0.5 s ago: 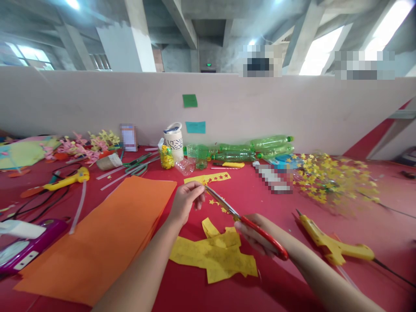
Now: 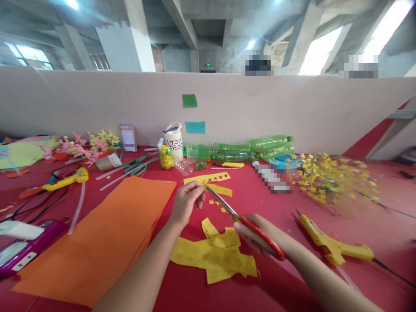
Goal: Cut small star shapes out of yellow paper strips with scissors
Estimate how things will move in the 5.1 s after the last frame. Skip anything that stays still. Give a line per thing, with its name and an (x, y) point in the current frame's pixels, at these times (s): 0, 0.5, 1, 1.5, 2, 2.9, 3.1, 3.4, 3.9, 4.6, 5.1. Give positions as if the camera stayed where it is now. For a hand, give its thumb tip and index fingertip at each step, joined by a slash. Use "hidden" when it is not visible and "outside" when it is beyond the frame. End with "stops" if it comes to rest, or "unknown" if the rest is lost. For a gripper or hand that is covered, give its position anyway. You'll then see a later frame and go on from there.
red-handled scissors: (239, 218) (236, 219) (236, 219) (254, 195) (272, 185) (272, 193) (257, 198) (251, 201) (250, 202) (243, 216) (244, 217)
small yellow paper strip: (218, 189) (217, 185) (212, 185) (225, 200) (241, 198) (237, 197) (230, 199) (232, 206) (209, 187) (211, 193) (210, 195)
left hand: (204, 187)/(204, 194) (204, 187)/(205, 194) (204, 188)/(205, 193) (217, 198)/(219, 204) (218, 198)/(217, 205) (236, 204)/(237, 202) (230, 200)/(230, 209) (234, 205)/(231, 213) (210, 187)/(208, 193) (210, 189)/(209, 195) (209, 189)/(206, 197)
right hand: (232, 228)/(249, 240) (229, 225)/(246, 242) (228, 224)/(244, 239) (240, 204)/(249, 213) (254, 197)/(261, 197) (248, 200)/(255, 200) (237, 208)/(245, 208) (238, 211)/(244, 209) (239, 213)/(250, 217) (237, 225)/(246, 235) (237, 225)/(248, 237)

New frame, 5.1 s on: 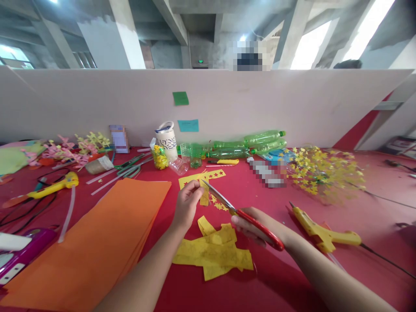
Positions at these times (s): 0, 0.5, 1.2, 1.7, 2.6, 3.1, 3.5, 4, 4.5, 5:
small yellow paper strip: (204, 192) (204, 193) (203, 193) (202, 193) (207, 191) (201, 192) (200, 185) (200, 184) (200, 182) (202, 177)
left hand: (203, 187)/(201, 195) (203, 187)/(201, 195) (203, 188)/(203, 193) (202, 187)/(202, 194) (205, 187)/(206, 194) (202, 186)/(202, 192) (201, 183)/(201, 188) (201, 183)/(202, 188) (201, 183)/(202, 188) (205, 185)/(209, 193)

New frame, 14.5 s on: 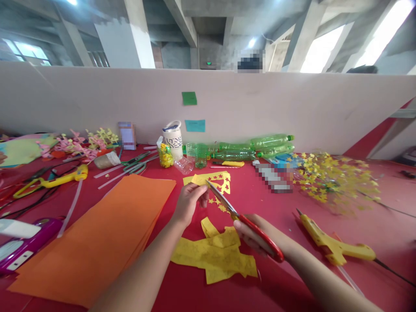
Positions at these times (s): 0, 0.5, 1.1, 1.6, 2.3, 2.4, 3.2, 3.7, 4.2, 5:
left hand: (207, 186)/(207, 197) (208, 185)/(210, 194) (208, 185)/(210, 195) (207, 186)/(208, 193) (204, 185)/(202, 190) (204, 185)/(202, 190) (208, 187)/(208, 195) (205, 188)/(203, 196) (204, 185)/(204, 194) (204, 184)/(205, 192)
right hand: (232, 226)/(249, 240) (233, 221)/(245, 240) (232, 218)/(246, 238) (231, 222)/(245, 237) stops

